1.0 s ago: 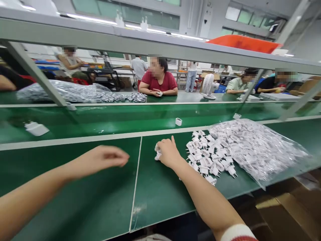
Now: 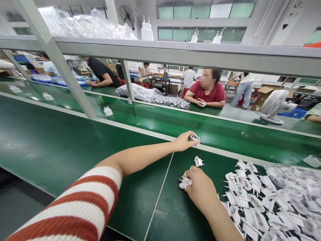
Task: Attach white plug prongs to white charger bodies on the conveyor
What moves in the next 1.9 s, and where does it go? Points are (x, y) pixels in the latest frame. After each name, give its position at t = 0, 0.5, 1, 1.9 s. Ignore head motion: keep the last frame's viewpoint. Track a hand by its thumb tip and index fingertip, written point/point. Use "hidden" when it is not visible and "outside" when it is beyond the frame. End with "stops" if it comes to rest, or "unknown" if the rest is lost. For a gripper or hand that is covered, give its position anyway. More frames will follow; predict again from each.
white open-ended charger body: (194, 139) (168, 169) (169, 172) (172, 172)
left hand: (200, 142)/(196, 138) (174, 177)/(170, 168) (170, 181)/(170, 166) (171, 180)/(177, 167)
right hand: (194, 186)/(188, 184) (188, 182)/(184, 180) (189, 184)/(182, 181) unknown

